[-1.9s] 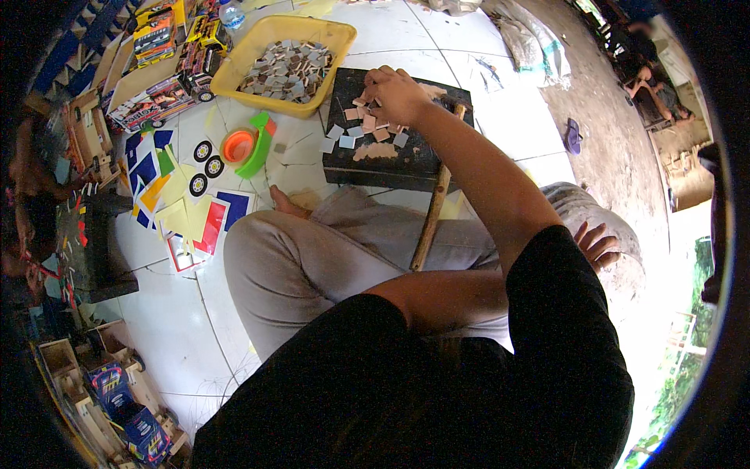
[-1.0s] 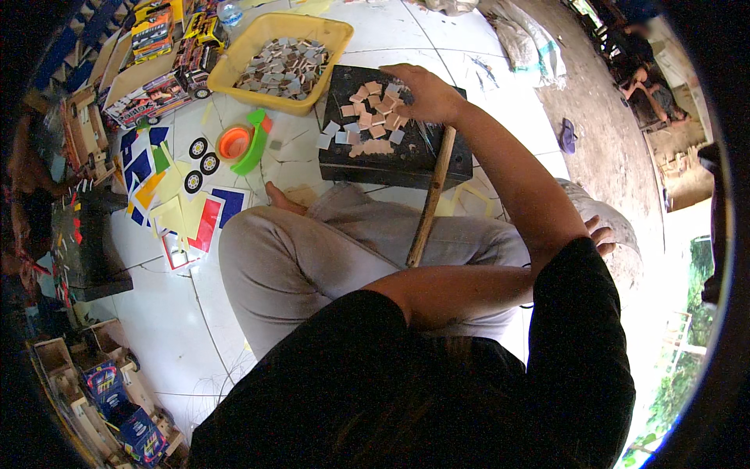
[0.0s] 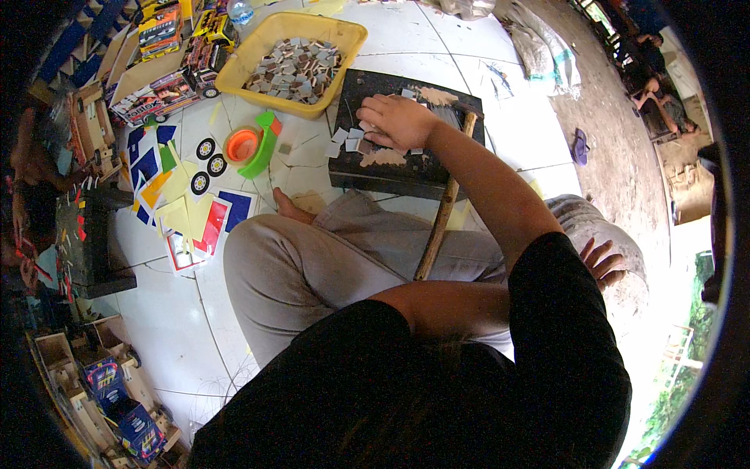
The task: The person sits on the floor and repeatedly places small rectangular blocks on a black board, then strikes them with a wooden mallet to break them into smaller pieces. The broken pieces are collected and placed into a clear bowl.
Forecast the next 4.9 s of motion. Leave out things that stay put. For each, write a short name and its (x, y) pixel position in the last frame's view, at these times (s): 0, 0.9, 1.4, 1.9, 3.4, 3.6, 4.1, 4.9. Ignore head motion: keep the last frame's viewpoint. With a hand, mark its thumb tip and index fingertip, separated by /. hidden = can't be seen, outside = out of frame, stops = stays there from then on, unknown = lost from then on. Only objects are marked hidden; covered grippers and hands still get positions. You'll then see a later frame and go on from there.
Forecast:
large clear plastic tub: (604, 246) (601, 244) (605, 243) (608, 252) (595, 270) (596, 267) (600, 270) (592, 212)
handful of brown wooden squares: (375, 127) (384, 125) (383, 122) (450, 79) hidden hidden hidden hidden
left hand: (599, 292)/(614, 267) (601, 289)/(615, 267) (598, 288)/(612, 266) (601, 279)/(615, 256) (371, 198)/(367, 198) (368, 198)/(360, 199) (376, 204)/(369, 193) (257, 100)/(271, 92)
right hand: (369, 137)/(363, 119) (376, 135)/(373, 113) (374, 129)/(376, 114) (445, 51)/(448, 66) (553, 288)/(575, 280) (552, 288)/(573, 283) (555, 286)/(571, 288) (612, 190)/(624, 181)

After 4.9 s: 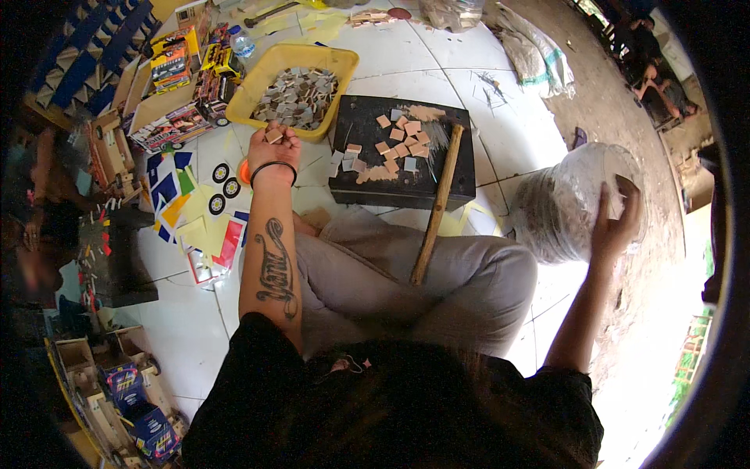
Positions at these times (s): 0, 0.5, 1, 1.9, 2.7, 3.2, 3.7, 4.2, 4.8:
large clear plastic tub: (577, 205) (564, 194) stops
handful of brown wooden squares: (274, 136) (273, 135) (278, 133) (328, 149) (342, 163) (388, 166) (380, 161) (376, 159) (348, 140)
handful of brown wooden squares: (404, 134) (394, 128) (368, 148) (392, 151) (389, 125) (405, 128) (396, 150) (389, 146) hidden
left hand: (263, 129)/(275, 121) (258, 127)/(272, 122) (263, 124)/(280, 118) (314, 131)/(326, 136) (328, 141)/(344, 144) (373, 143)/(383, 141) (367, 143)/(380, 138) (367, 137)/(380, 131) (329, 105)/(338, 117)
right hand: (597, 181)/(609, 171) (390, 127)/(382, 117) (358, 150)/(363, 141) (379, 165)/(388, 126) (390, 131)/(393, 122) (407, 113)/(396, 119) (379, 154)/(377, 146) (384, 149)/(383, 143) (415, 239)/(415, 231)

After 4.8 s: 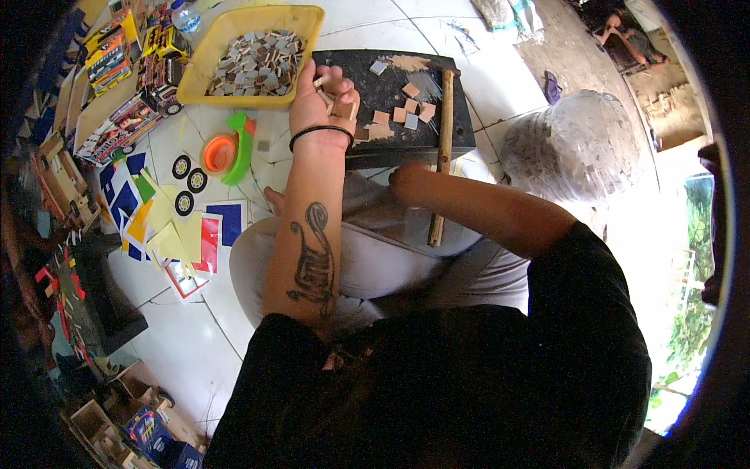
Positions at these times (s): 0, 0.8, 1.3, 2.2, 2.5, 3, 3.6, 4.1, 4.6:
handful of brown wooden squares: (334, 100) (299, 92) (305, 92) (307, 98) (310, 92) (310, 93) (311, 93) (307, 92) (477, 130)
handful of brown wooden squares: (411, 107) (411, 107) (439, 86) (424, 98) (422, 96) (412, 95) (439, 86) (491, 122) (539, 165)
left hand: (305, 61)/(319, 74) (263, 60)/(277, 66) (268, 63)/(282, 68) (272, 67)/(288, 73) (273, 64)/(289, 69) (274, 63)/(290, 68) (276, 64)/(292, 69) (277, 68)/(288, 74) (468, 93)/(476, 112)
right hand: (410, 199)/(408, 190) (426, 117)/(440, 104) (436, 69)/(428, 70) (424, 98)/(419, 91) (417, 96)/(415, 87) (403, 95)/(402, 84) (447, 59)/(427, 65) (376, 122)/(385, 112) (534, 140)/(517, 136)

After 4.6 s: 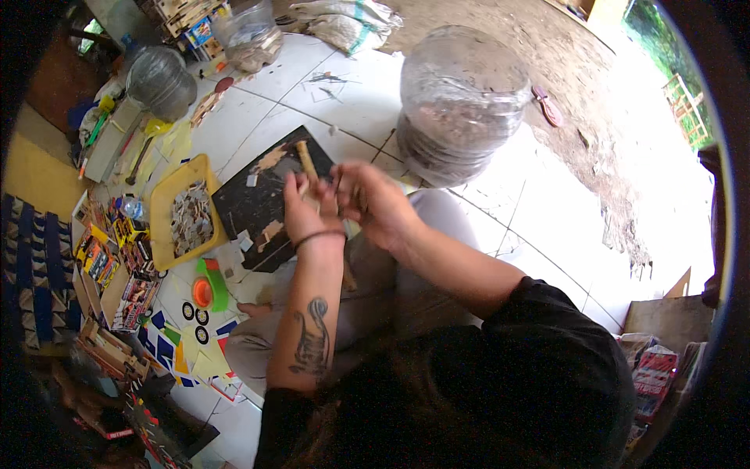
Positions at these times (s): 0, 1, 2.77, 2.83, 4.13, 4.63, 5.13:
large clear plastic tub: (462, 103) (497, 153) (501, 185) (501, 186) (503, 182) (500, 172) (497, 169)
left hand: (286, 171)/(301, 179) (503, 235)/(498, 220) (481, 260)/(482, 252) (480, 261)/(482, 253) (484, 255)/(485, 248) (492, 252)/(489, 242) (490, 250)/(487, 240)
right hand: (350, 163)/(335, 172) (535, 201)/(534, 201) (487, 213)/(485, 208) (488, 216)/(486, 209) (492, 163)/(482, 171) (446, 156)/(448, 146) (477, 129)/(465, 129)

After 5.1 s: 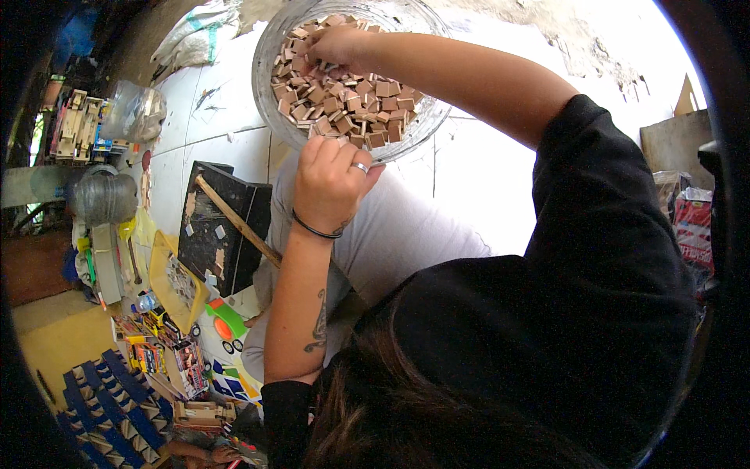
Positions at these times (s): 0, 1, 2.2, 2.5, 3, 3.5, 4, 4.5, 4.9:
large clear plastic tub: (354, 76) (356, 77) (352, 75) (357, 76) (356, 78) (346, 71) (345, 110) (315, 38) (317, 81)
handful of grey-faced wooden squares: hidden hidden hidden hidden hidden (349, 86) (204, 238) (201, 250) (201, 250)
left hand: (379, 171)/(361, 166) (378, 173)/(361, 168) (376, 172)/(362, 166) (381, 172)/(363, 166) (380, 172)/(364, 167) (390, 157)/(380, 153) (398, 122)/(392, 124) (405, 131)/(399, 131) (394, 128)/(396, 122)
right hand: (303, 58)/(294, 67) (324, 110)/(323, 102) (315, 102)/(311, 96) (312, 108)/(311, 100) (290, 85)/(298, 92) (290, 47)/(304, 68) (190, 261)/(200, 249) (157, 249)/(180, 232) (216, 175)/(232, 176)

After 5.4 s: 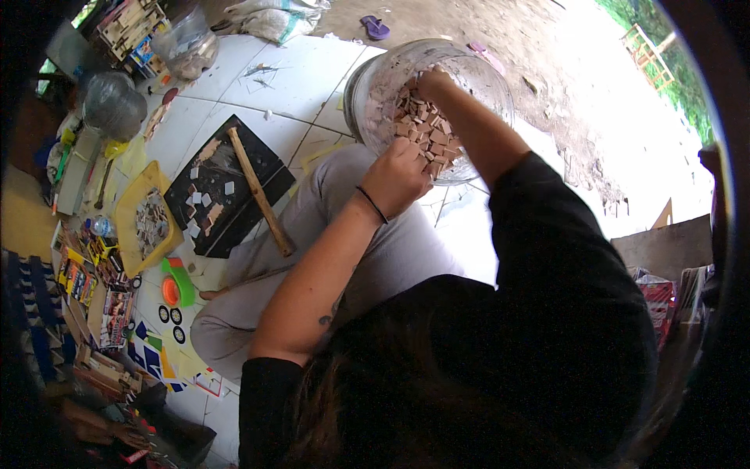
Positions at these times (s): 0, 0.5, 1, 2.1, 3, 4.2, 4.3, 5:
large clear plastic tub: (431, 111) (433, 110) (430, 106) (431, 110) (429, 110) (441, 100) stops
left hand: (425, 186)/(421, 175) (425, 189)/(422, 179) (423, 186)/(417, 176) (424, 185)/(417, 180) (425, 184)/(420, 178) (430, 146)/(432, 127) (429, 128)/(430, 110) (418, 108)/(419, 95)
right hand: (417, 97)/(422, 87) (405, 86)/(414, 77) (396, 131)/(386, 121) (417, 98)/(429, 83) (409, 120)/(404, 99) (452, 104)/(415, 100) (451, 111)/(415, 106) (442, 107)/(418, 109)

